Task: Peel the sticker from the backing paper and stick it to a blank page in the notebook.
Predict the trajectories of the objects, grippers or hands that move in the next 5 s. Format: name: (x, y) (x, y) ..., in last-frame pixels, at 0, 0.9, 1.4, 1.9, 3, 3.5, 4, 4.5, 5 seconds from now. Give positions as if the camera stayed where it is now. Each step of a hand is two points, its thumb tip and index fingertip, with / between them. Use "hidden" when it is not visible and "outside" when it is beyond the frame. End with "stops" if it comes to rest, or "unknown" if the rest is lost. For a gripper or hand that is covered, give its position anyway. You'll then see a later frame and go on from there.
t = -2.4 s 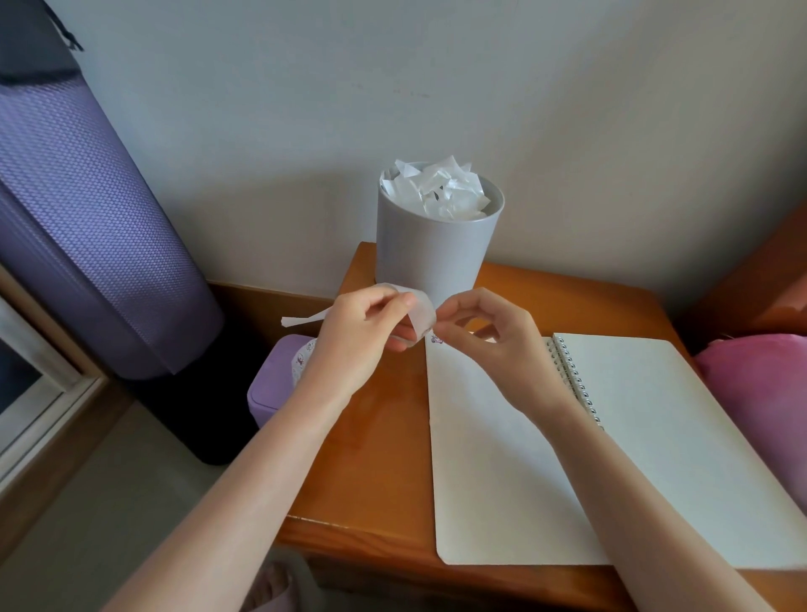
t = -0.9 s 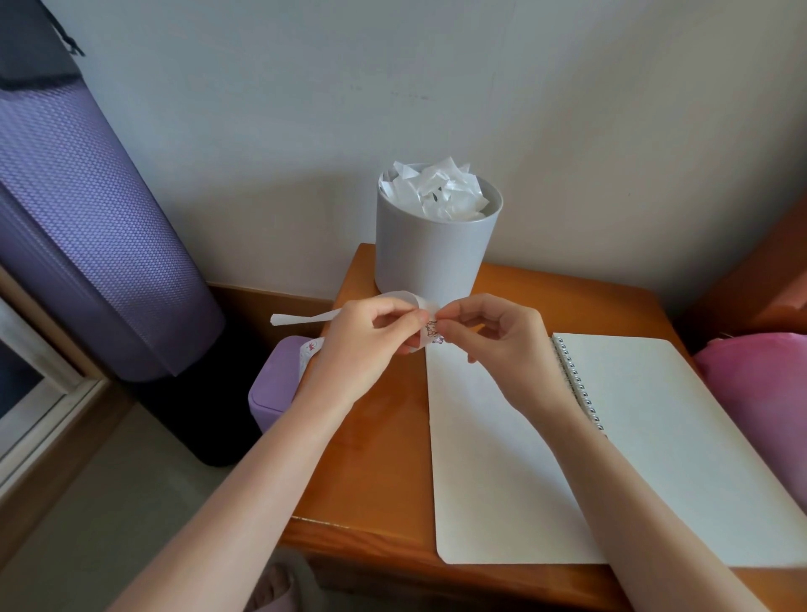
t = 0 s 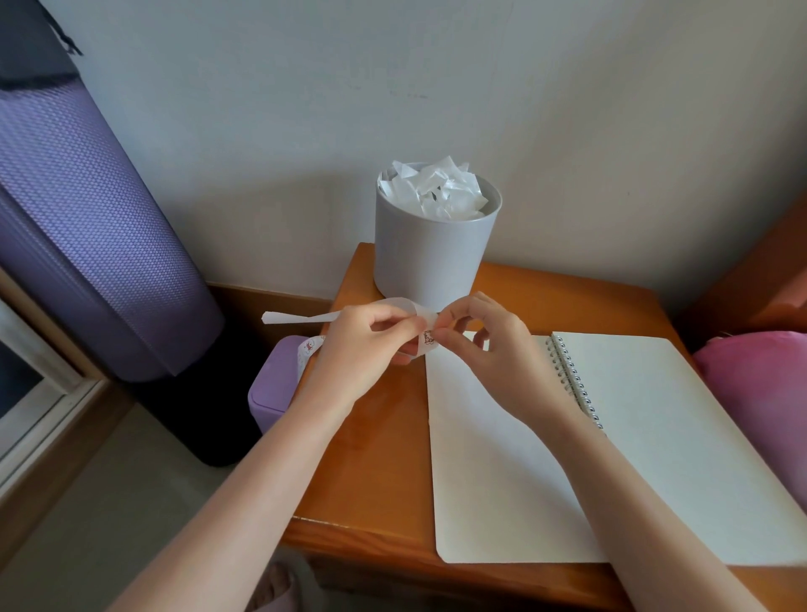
white sticker backing strip: (416, 312) (416, 319) (416, 320) (416, 320) (425, 314) (433, 310) (430, 305) (431, 313) (425, 316)
small square cartoon sticker: (429, 337) (457, 338) (454, 338) (452, 338) hidden (453, 338) stops
small reddish cartoon sticker: hidden hidden hidden hidden (432, 336) (441, 329) (438, 334) (438, 337) (474, 338)
left hand: (421, 309)/(421, 306) (405, 303)/(413, 305) (404, 303)/(412, 305) (406, 303)/(413, 304) (412, 292)/(413, 290) (424, 291)/(428, 296) (436, 311)/(440, 314) (432, 311)/(436, 312) (413, 308)/(423, 311)
right hand: (435, 328)/(433, 328) (460, 328)/(459, 332) (457, 327)/(456, 330) (454, 328)/(453, 332) (437, 332)/(441, 317) (444, 323)/(449, 313) (444, 328)/(443, 320) (444, 326)/(442, 326) (478, 330)/(478, 334)

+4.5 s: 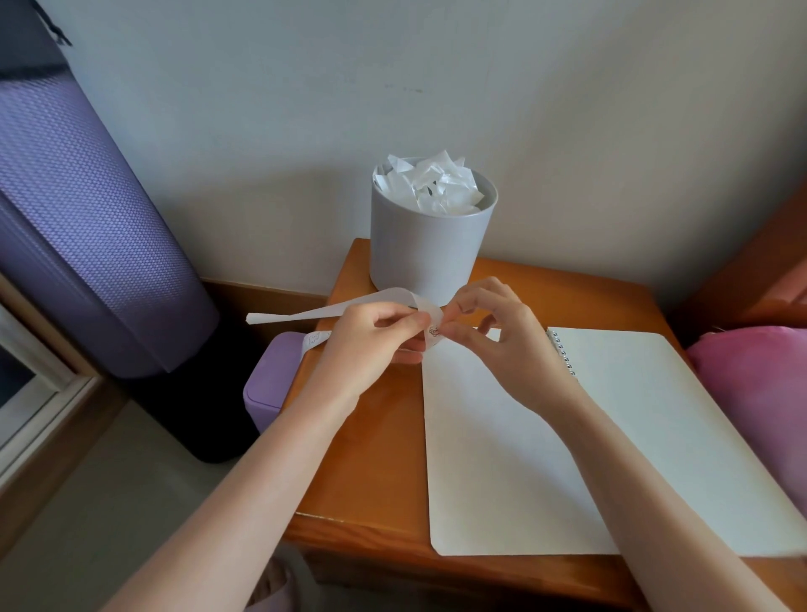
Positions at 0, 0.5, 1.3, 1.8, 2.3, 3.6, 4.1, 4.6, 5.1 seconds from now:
small reddish cartoon sticker: (434, 332) (469, 333) stops
small round cartoon sticker: hidden hidden hidden hidden hidden (447, 331) (447, 330) (443, 337) (484, 326)
left hand: (427, 306)/(432, 307) (409, 303)/(419, 307) (411, 305)/(419, 308) (412, 304)/(420, 309) (420, 300)/(428, 304) (442, 311)/(448, 309) (444, 310)/(447, 307) (438, 308)/(444, 314) (418, 302)/(426, 306)
right hand: (440, 321)/(437, 321) (473, 325)/(474, 329) (469, 327)/(469, 328) (467, 329)/(469, 329) (488, 315)/(479, 310) (451, 325)/(450, 318) (450, 325)/(449, 317) (447, 329)/(445, 326) (487, 321)/(488, 323)

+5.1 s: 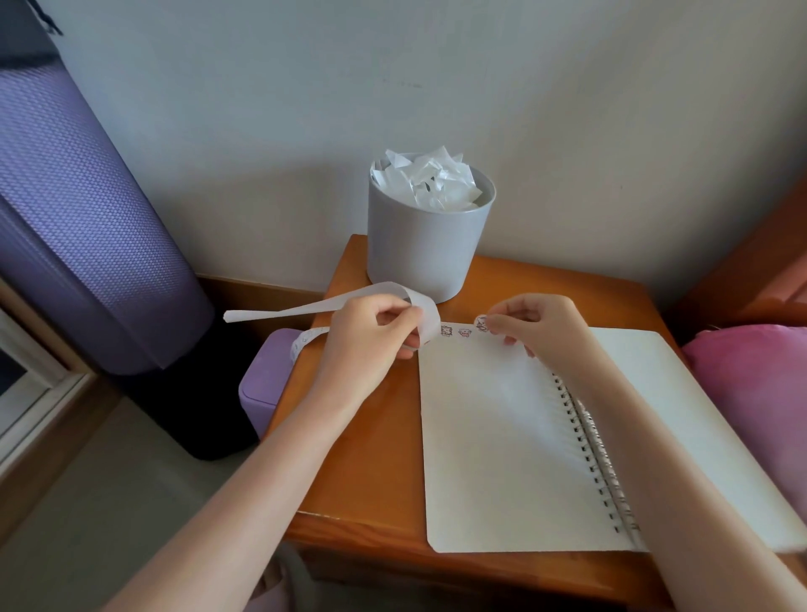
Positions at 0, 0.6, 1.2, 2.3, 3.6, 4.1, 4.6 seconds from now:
left hand: (415, 299)/(423, 303) (414, 300)/(422, 305) (415, 300)/(423, 303) (426, 290)/(432, 291) (442, 307)/(448, 303) (447, 307)/(453, 308) (441, 309)/(446, 318)
right hand: (484, 318)/(486, 320) (485, 324)/(485, 325) (484, 325)/(485, 326) (453, 317)/(449, 310) (455, 323)/(452, 314) (454, 323)/(451, 316) (452, 327)/(451, 323)

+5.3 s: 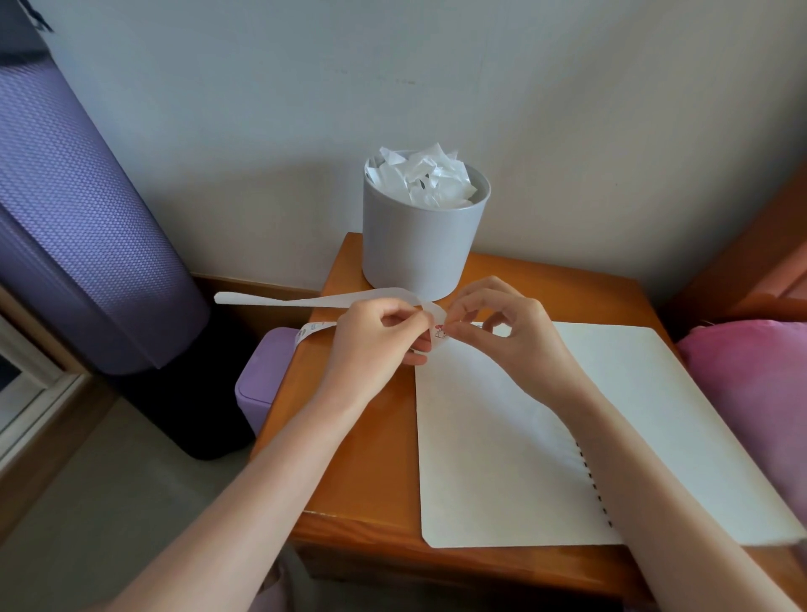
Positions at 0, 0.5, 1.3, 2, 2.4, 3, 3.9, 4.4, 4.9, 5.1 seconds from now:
small pink cartoon sticker: (440, 332) (491, 323) (497, 330) (495, 331) (497, 331) hidden hidden hidden (497, 331) (497, 331)
small cartoon sticker: hidden hidden hidden hidden hidden (443, 335) (443, 329) (446, 333) (514, 318) (515, 325)
left hand: (431, 309)/(438, 314) (419, 303)/(428, 310) (419, 306)/(429, 311) (419, 304)/(427, 309) (424, 301)/(432, 308) (426, 289)/(429, 285) (442, 306)/(445, 302) (434, 307)/(436, 309) (439, 324)/(444, 330) (437, 325)/(441, 330)
right hand: (442, 325)/(441, 323) (489, 313)/(494, 319) (499, 322)/(500, 326) (496, 326)/(496, 327) (506, 323)/(501, 315) (446, 326)/(444, 323) (448, 322)/(445, 315) (447, 327)/(450, 327) (511, 312)/(515, 314) (517, 316)/(518, 320)

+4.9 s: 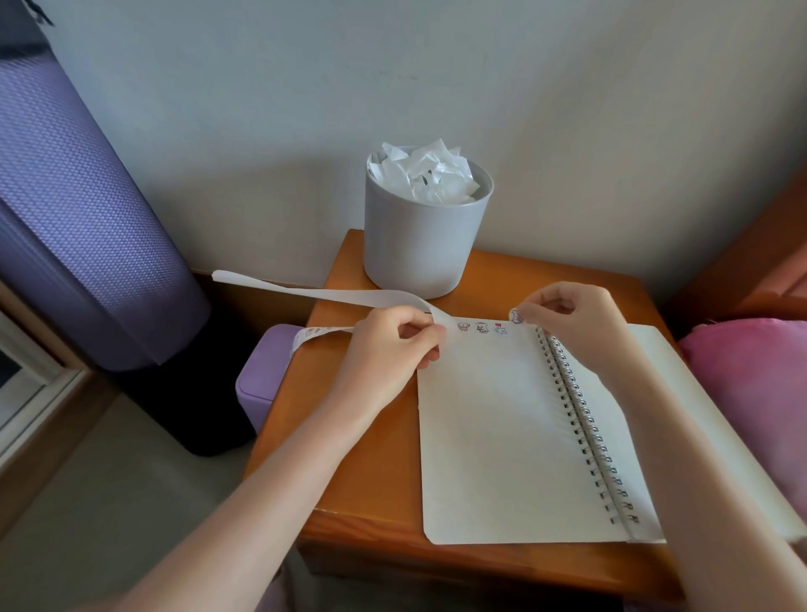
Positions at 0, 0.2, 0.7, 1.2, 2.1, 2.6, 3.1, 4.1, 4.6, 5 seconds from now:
white sticker backing strip: (435, 314) (438, 317) (438, 321) (439, 321) (436, 302) (440, 293) (433, 295) (420, 298) (404, 299) (405, 300)
small round cartoon sticker: hidden hidden hidden hidden hidden (444, 322) (441, 325) (430, 324) (433, 333) (427, 337)
left hand: (441, 321)/(446, 327) (439, 322)/(444, 327) (437, 322)/(442, 329) (437, 324)/(441, 331) (427, 290)/(429, 291) (425, 282)/(433, 291) (440, 306)/(438, 301) (414, 296)/(418, 298) (390, 289)/(394, 289) (391, 288)/(396, 289)
right hand: (513, 309)/(518, 312) (519, 313)/(520, 317) (520, 318)/(519, 320) (517, 324)/(521, 319) (450, 323)/(443, 311) (452, 309)/(454, 310) (446, 316)/(443, 310) (434, 315)/(435, 312) (438, 320)/(437, 324) (431, 325)/(430, 331)

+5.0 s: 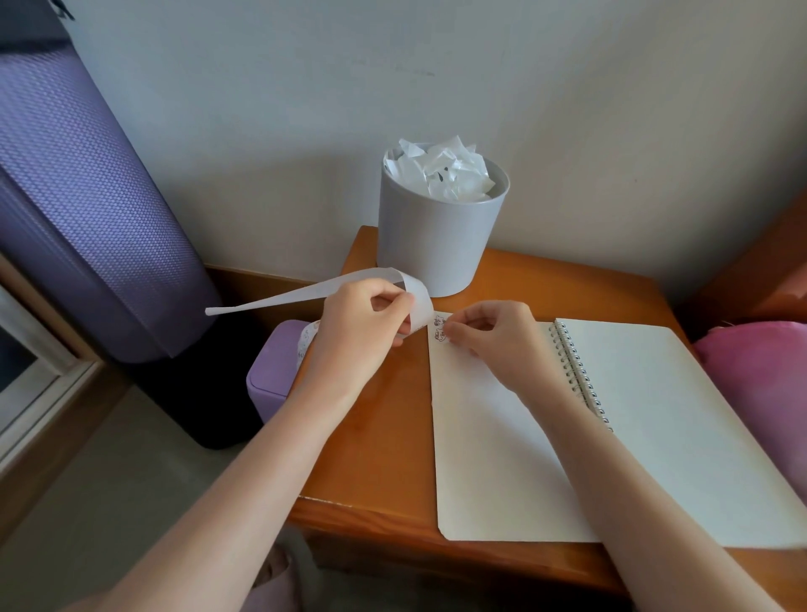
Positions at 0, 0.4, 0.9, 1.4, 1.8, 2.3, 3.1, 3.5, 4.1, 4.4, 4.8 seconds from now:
small cartoon sticker: hidden hidden hidden hidden hidden (435, 322) (436, 323) (439, 320) (435, 324) (441, 314) (461, 333)
left hand: (406, 285)/(411, 286) (408, 284)/(412, 286) (407, 286)/(413, 289) (410, 287)/(416, 292) (420, 283)/(421, 282) (418, 274)/(421, 274) (435, 294)/(435, 293) (435, 294)/(439, 297) (433, 298)/(435, 300) (418, 293)/(421, 293) (413, 291)/(417, 292)
right hand: (445, 323)/(443, 328) (446, 325)/(443, 327) (441, 328)/(448, 317) (443, 325)/(452, 318) (455, 293)/(445, 291) (437, 313)/(451, 296) (440, 310)/(442, 304) (443, 310)/(443, 307) (438, 317)/(441, 314) (444, 308)/(447, 308) (467, 324)/(465, 327)

